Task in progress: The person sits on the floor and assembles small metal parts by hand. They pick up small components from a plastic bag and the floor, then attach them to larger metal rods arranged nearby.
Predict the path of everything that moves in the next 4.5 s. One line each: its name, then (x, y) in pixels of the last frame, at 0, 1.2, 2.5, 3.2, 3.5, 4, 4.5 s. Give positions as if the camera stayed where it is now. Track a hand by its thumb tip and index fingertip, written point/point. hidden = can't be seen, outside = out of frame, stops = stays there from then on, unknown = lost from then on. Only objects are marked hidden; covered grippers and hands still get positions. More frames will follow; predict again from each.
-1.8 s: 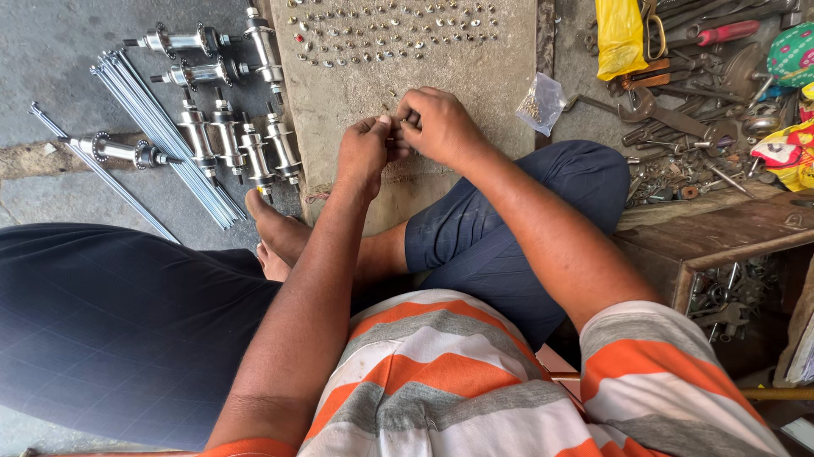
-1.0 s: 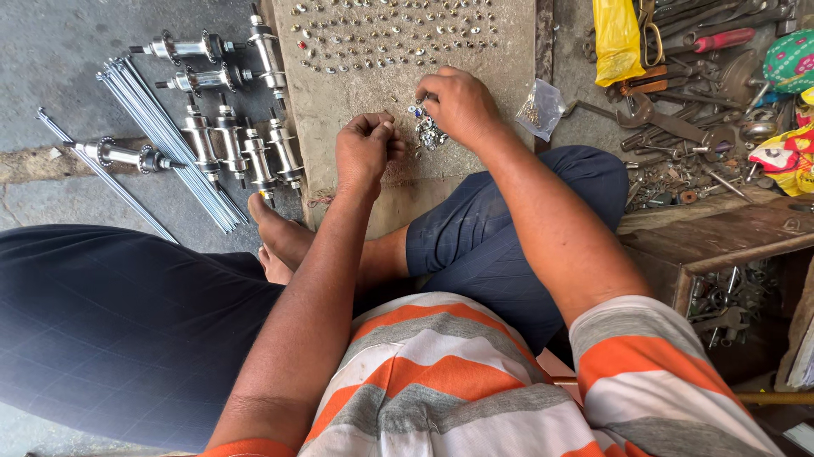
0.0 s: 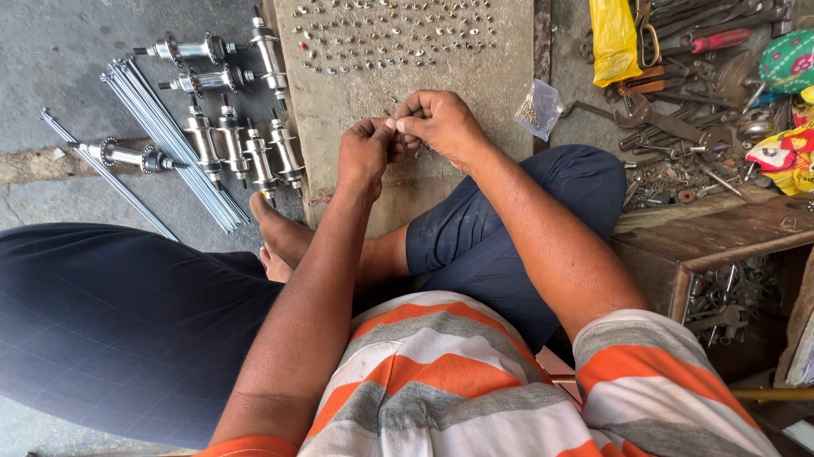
right hand: (398, 123)/(399, 121) (431, 108)/(429, 104) (452, 77)/(451, 72) (426, 108)/(425, 102) (417, 114)/(417, 108) (398, 120)/(394, 117) (425, 104)/(426, 98)

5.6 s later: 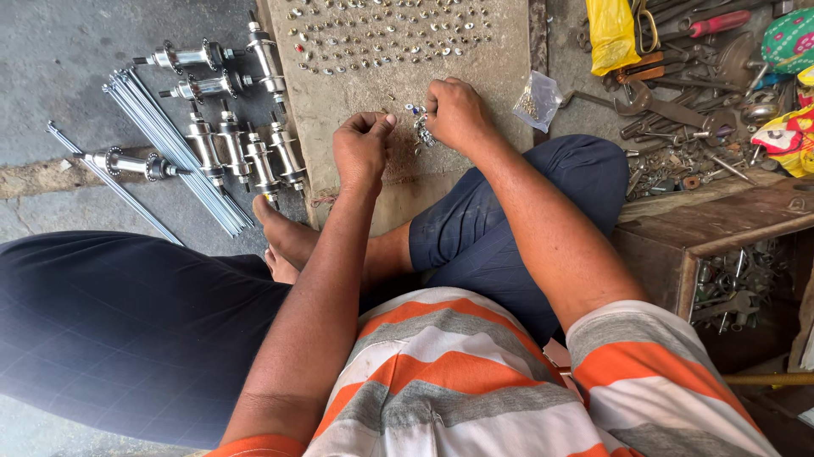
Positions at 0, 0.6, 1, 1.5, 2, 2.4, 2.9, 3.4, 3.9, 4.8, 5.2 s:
left hand: (392, 118)/(390, 124) (386, 118)/(389, 122) (380, 117)/(393, 129) (386, 118)/(386, 123) (370, 123)/(369, 121) (381, 113)/(383, 125) (381, 112)/(389, 124) (383, 129)/(389, 119) (379, 126)/(385, 117) (398, 123)/(400, 122) (397, 124)/(388, 120)
right hand: (431, 114)/(434, 107) (398, 119)/(395, 118) (402, 127)/(402, 121) (477, 55)/(481, 48) (407, 109)/(409, 104) (401, 107)/(403, 102) (394, 119)/(392, 114) (459, 76)/(459, 74) (481, 57)/(484, 48) (413, 110)/(413, 102) (405, 125)/(402, 119)

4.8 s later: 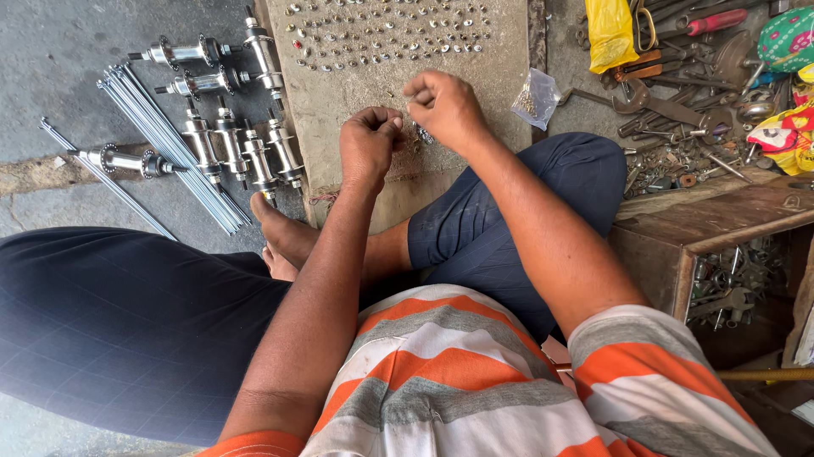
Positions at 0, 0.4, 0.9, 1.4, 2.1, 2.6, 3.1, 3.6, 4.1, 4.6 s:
left hand: (399, 120)/(400, 119) (397, 121)/(389, 117) (399, 129)/(394, 123) (351, 112)/(348, 103) (344, 114)/(342, 106) (338, 105)/(355, 107) (361, 120)/(368, 113) (374, 122)/(384, 117) (377, 113)/(379, 114) (390, 112)/(390, 121)
right hand: (413, 107)/(414, 99) (406, 122)/(402, 116) (406, 133)/(406, 127) (496, 46)/(497, 42) (391, 100)/(394, 90) (378, 117)/(375, 107) (418, 139)/(415, 132) (436, 95)/(431, 89) (425, 104)/(429, 101) (407, 107)/(404, 103)

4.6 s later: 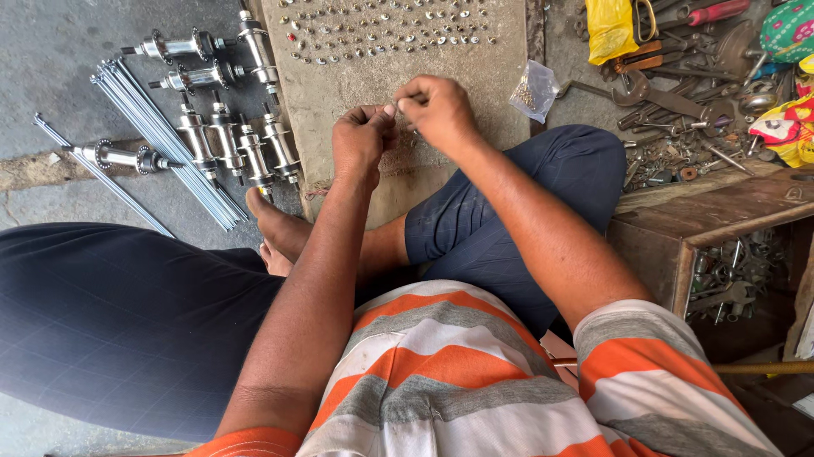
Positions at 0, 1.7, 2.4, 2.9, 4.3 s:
left hand: (389, 107)/(389, 116) (361, 110)/(363, 108) (367, 113)/(367, 118) (372, 113)/(373, 122) (368, 108)/(379, 114)

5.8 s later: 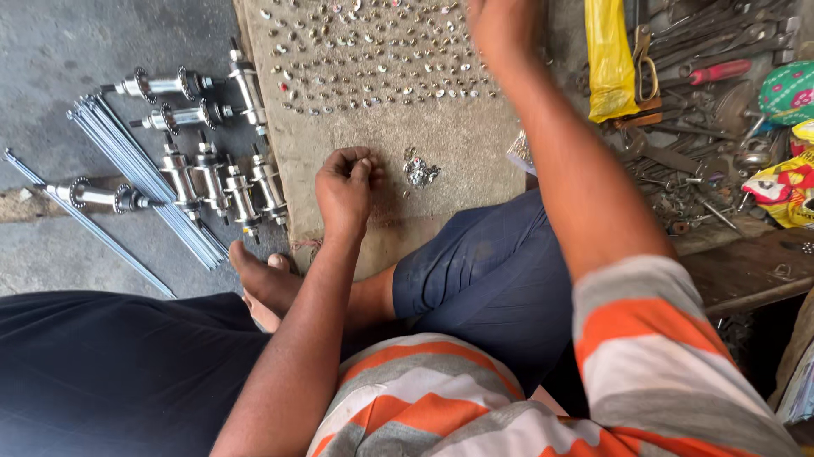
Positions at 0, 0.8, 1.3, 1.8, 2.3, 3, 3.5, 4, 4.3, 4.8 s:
small clear plastic bag: (521, 151) (521, 151) (521, 151) (521, 151) (521, 151) (513, 162) (401, 191) stops
bunch of small brass spoke nipples: (520, 149) (520, 149) (520, 149) (520, 149) (520, 149) hidden hidden (413, 190) (417, 190) (419, 187)
left hand: (366, 159)/(368, 152) (376, 158)/(378, 168) (363, 155)/(381, 166) (373, 162)/(382, 164) (376, 159)/(385, 164) (399, 173)/(401, 158) (398, 206)/(395, 174) (403, 207)/(387, 164) stops

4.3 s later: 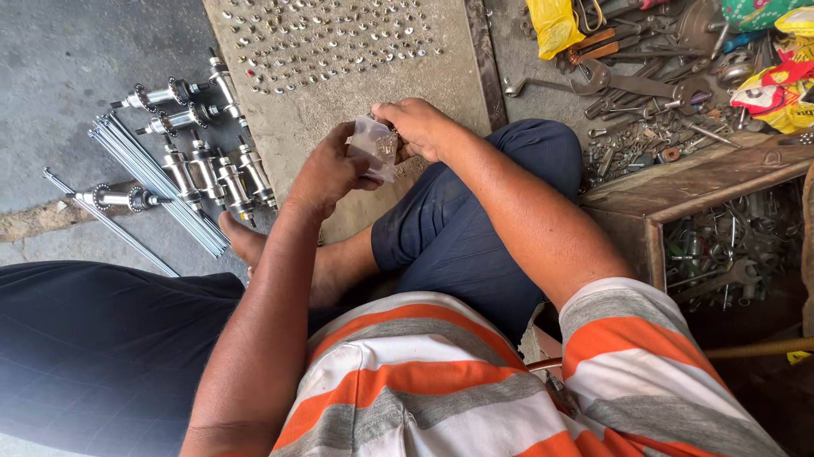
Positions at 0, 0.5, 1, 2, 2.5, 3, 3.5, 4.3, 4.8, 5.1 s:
small clear plastic bag: (374, 147) (374, 147) (374, 146) (366, 125) (363, 137) (371, 132) (452, 27) hidden hidden hidden
bunch of small brass spoke nipples: (387, 147) (393, 147) (395, 145) (397, 136) (396, 134) (402, 123) (378, 132) (397, 98) hidden hidden
left hand: (370, 163)/(358, 126) (367, 159)/(356, 125) (368, 157)/(355, 123) (366, 149)/(361, 144) (338, 130)/(346, 144) (343, 136)/(345, 150) outside (352, 61)/(361, 77) (310, 157)/(337, 149) (317, 157)/(336, 148)
right hand: (376, 107)/(373, 127) (375, 115)/(371, 134) (375, 115)/(369, 133) (374, 108)/(376, 111) (375, 109)/(370, 120) (384, 93)/(380, 107) (359, 120)/(362, 138) (396, 72)/(386, 86) (324, 163)/(319, 183) (337, 176)/(318, 173)

